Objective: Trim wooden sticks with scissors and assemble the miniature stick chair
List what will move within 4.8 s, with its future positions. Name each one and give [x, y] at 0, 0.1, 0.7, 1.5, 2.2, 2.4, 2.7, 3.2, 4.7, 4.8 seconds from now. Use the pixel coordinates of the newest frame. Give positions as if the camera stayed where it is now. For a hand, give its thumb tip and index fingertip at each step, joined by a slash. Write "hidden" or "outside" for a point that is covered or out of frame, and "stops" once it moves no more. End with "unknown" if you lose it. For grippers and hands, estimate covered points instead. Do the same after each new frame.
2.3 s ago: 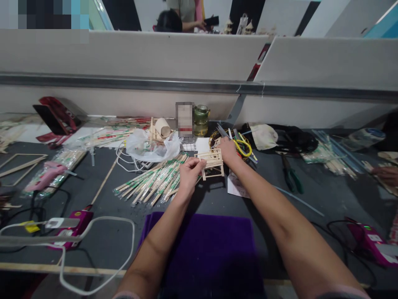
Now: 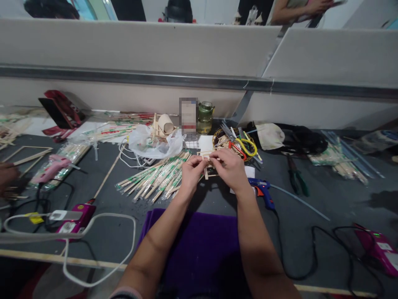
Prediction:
right hand: [212, 157]/[207, 158] [210, 158]/[206, 160] [209, 162]/[205, 162] [211, 157]/[209, 156] [211, 156]/[209, 158] [212, 157]/[209, 157] [213, 156]/[209, 157] [212, 156]/[209, 158] [214, 152]/[211, 144] [210, 151]/[206, 140]

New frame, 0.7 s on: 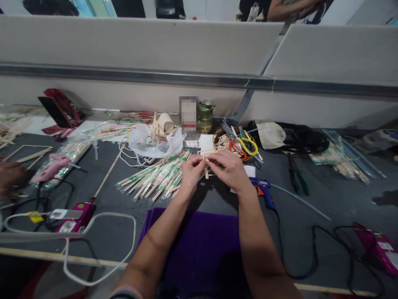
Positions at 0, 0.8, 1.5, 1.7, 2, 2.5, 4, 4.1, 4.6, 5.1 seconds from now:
right hand: [209, 161]/[205, 161] [212, 156]/[210, 155] [212, 155]/[210, 157] [212, 156]/[209, 157] [213, 156]/[209, 157] [213, 155]/[209, 157] [214, 151]/[211, 143] [211, 150]/[206, 139] [208, 157]/[203, 148] [208, 157]/[204, 148]

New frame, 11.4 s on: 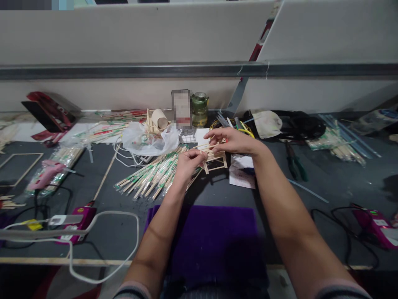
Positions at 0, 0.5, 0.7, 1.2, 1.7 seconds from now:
right hand: [212, 151]/[204, 140] [240, 138]/[240, 134] [237, 142]/[236, 142] [223, 149]/[220, 149] [221, 148]/[216, 149]

